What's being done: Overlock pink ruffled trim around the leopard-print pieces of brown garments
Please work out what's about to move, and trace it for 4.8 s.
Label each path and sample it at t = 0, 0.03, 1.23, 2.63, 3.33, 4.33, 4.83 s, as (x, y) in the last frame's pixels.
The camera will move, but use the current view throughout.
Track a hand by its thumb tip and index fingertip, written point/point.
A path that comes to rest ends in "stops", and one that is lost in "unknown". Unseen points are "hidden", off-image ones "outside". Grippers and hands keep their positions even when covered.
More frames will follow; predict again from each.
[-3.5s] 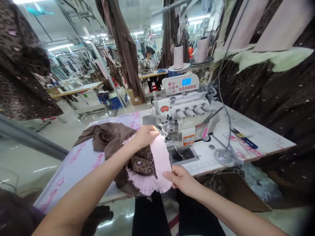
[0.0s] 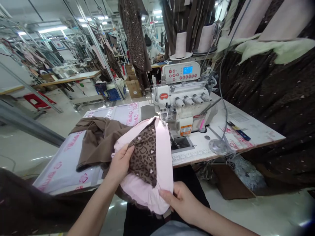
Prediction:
brown leopard-print garment with pink trim: (125, 154) (126, 153) (127, 159) (128, 162) (123, 157) (121, 145) (123, 168)
left hand: (133, 145)/(136, 140) (133, 144)/(136, 138) (169, 220)/outside (163, 221)/(160, 227) (134, 146)/(139, 146) (157, 149)/(156, 153) (164, 225)/(161, 232)
right hand: (160, 189)/(163, 202) (160, 188)/(163, 201) (163, 195)/(171, 212) (162, 201)/(163, 209) (161, 191)/(171, 205) (159, 139)/(165, 146) (161, 202)/(165, 214)

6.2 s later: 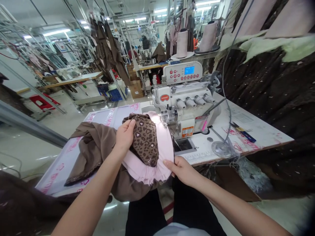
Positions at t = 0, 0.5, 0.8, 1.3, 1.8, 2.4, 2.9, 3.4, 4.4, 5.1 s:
brown leopard-print garment with pink trim: (123, 151) (122, 149) (125, 165) (126, 163) (125, 160) (122, 145) (127, 161) (127, 161) (123, 148) (131, 160)
left hand: (134, 120)/(137, 125) (162, 154)/(164, 157) (170, 232)/outside (156, 172)/(156, 168) (136, 146)/(138, 147) (155, 147)/(157, 149) (171, 226)/outside (159, 177)/(162, 176) (128, 127)/(131, 130) (176, 223)/outside
right hand: (164, 160)/(169, 171) (163, 143)/(169, 151) (163, 182)/(167, 194) (163, 199)/(165, 210) (164, 187)/(169, 201) (161, 146)/(167, 155) (163, 205)/(169, 217) (167, 199)/(175, 213) (161, 159)/(169, 169) (163, 184)/(167, 194)

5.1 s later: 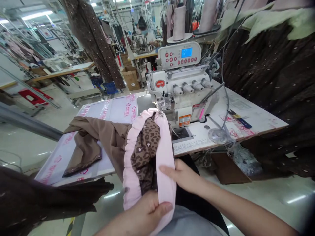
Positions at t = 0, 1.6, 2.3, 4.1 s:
brown leopard-print garment with pink trim: (125, 149) (115, 142) (115, 136) hidden
left hand: (172, 204)/(162, 216) (149, 159)/(147, 151) (123, 131)/(124, 130) unknown
right hand: (159, 170)/(162, 180) (156, 145)/(161, 158) (156, 142)/(160, 156) unknown

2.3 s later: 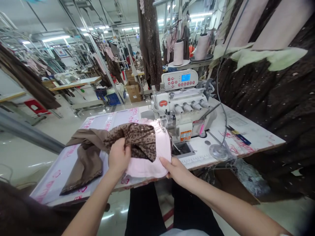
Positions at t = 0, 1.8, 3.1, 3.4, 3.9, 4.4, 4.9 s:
brown leopard-print garment with pink trim: (121, 151) hidden (117, 164) (118, 168) (118, 181) (119, 174) (119, 159)

